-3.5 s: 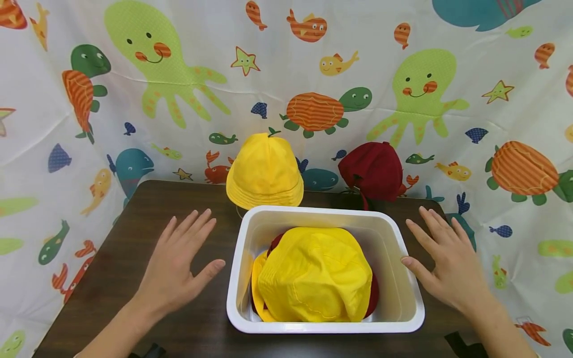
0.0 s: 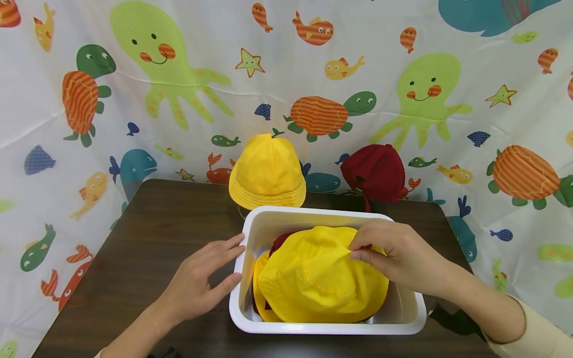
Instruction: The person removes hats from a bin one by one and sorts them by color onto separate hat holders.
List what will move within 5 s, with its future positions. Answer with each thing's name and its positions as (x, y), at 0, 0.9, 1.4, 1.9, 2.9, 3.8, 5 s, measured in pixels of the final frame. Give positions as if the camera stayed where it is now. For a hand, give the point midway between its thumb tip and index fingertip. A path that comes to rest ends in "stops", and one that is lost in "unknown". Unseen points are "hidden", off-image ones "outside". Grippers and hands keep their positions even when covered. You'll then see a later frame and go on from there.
plain yellow bucket hat: (322, 275) (330, 270) (333, 264) (325, 235) (312, 178) (298, 133) (274, 140)
right hand: (333, 254) (352, 232) (353, 213) (346, 185) (326, 122) (299, 74) (270, 98)

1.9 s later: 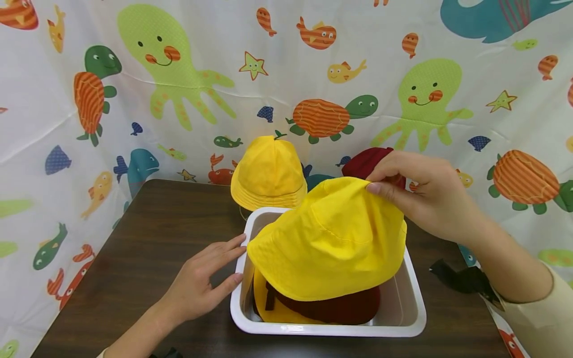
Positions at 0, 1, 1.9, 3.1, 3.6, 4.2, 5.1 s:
plain yellow bucket hat: (331, 240) (317, 182) (302, 137) (278, 144) (270, 163) (267, 167) (265, 168)
right hand: (352, 189) (331, 127) (304, 79) (274, 102) (264, 123) (263, 128) (283, 120)

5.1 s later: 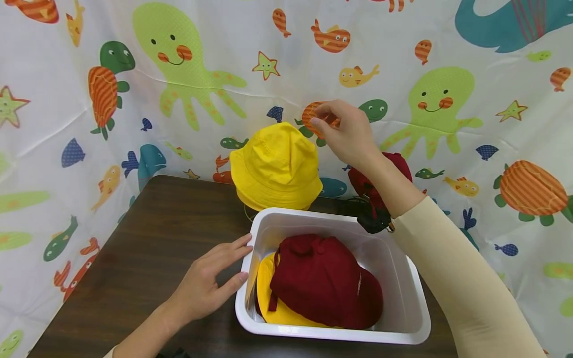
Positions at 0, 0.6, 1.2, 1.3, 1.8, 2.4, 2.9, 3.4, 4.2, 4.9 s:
right hand: (296, 120) (305, 140) (312, 171) (312, 177) (315, 209) (309, 237) (306, 248) (303, 259) (304, 258) (308, 255)

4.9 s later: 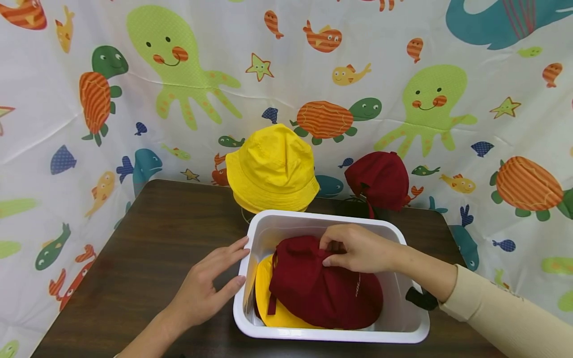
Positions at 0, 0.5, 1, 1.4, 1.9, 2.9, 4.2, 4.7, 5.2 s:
dark red baseball cap: (323, 282) (323, 281) (320, 276) (321, 269) (330, 255) (356, 213) (395, 158) (409, 146) (412, 146)
right hand: (304, 256) (310, 253) (316, 246) (323, 237) (342, 224) (378, 183) (411, 126) (419, 113) (418, 113)

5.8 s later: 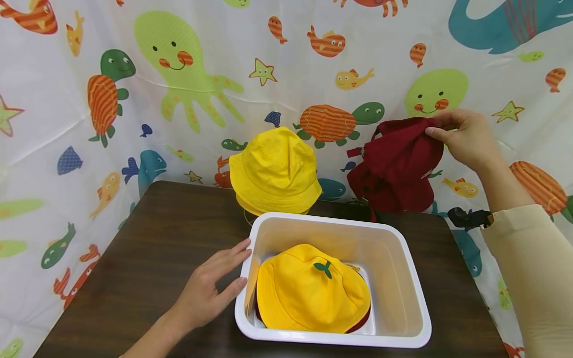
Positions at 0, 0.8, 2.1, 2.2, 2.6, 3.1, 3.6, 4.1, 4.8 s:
dark red baseball cap: (403, 160) (395, 172) (386, 185) stops
right hand: (405, 128) (395, 140) (382, 155) (381, 156) (379, 158) (383, 155) (389, 151) (389, 154) (369, 179)

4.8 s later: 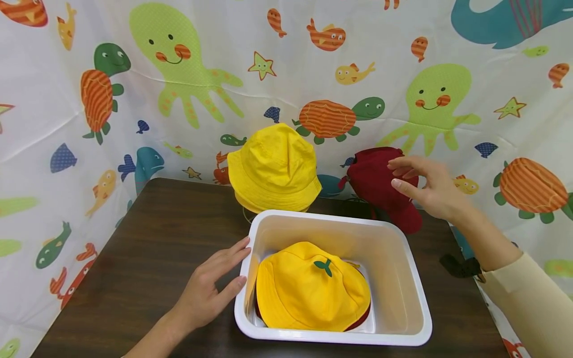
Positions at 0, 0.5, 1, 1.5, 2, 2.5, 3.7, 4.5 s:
yellow hat with green sprout: (312, 286) (312, 286) (312, 286) (312, 286) (312, 286) (312, 286) (317, 285) (327, 282)
left hand: (231, 263) (231, 263) (231, 263) (231, 263) (232, 265) (234, 276) (230, 264) (232, 269)
right hand: (371, 175) (356, 191) (339, 211) (321, 234) (310, 250) (314, 270) (311, 252) (323, 247)

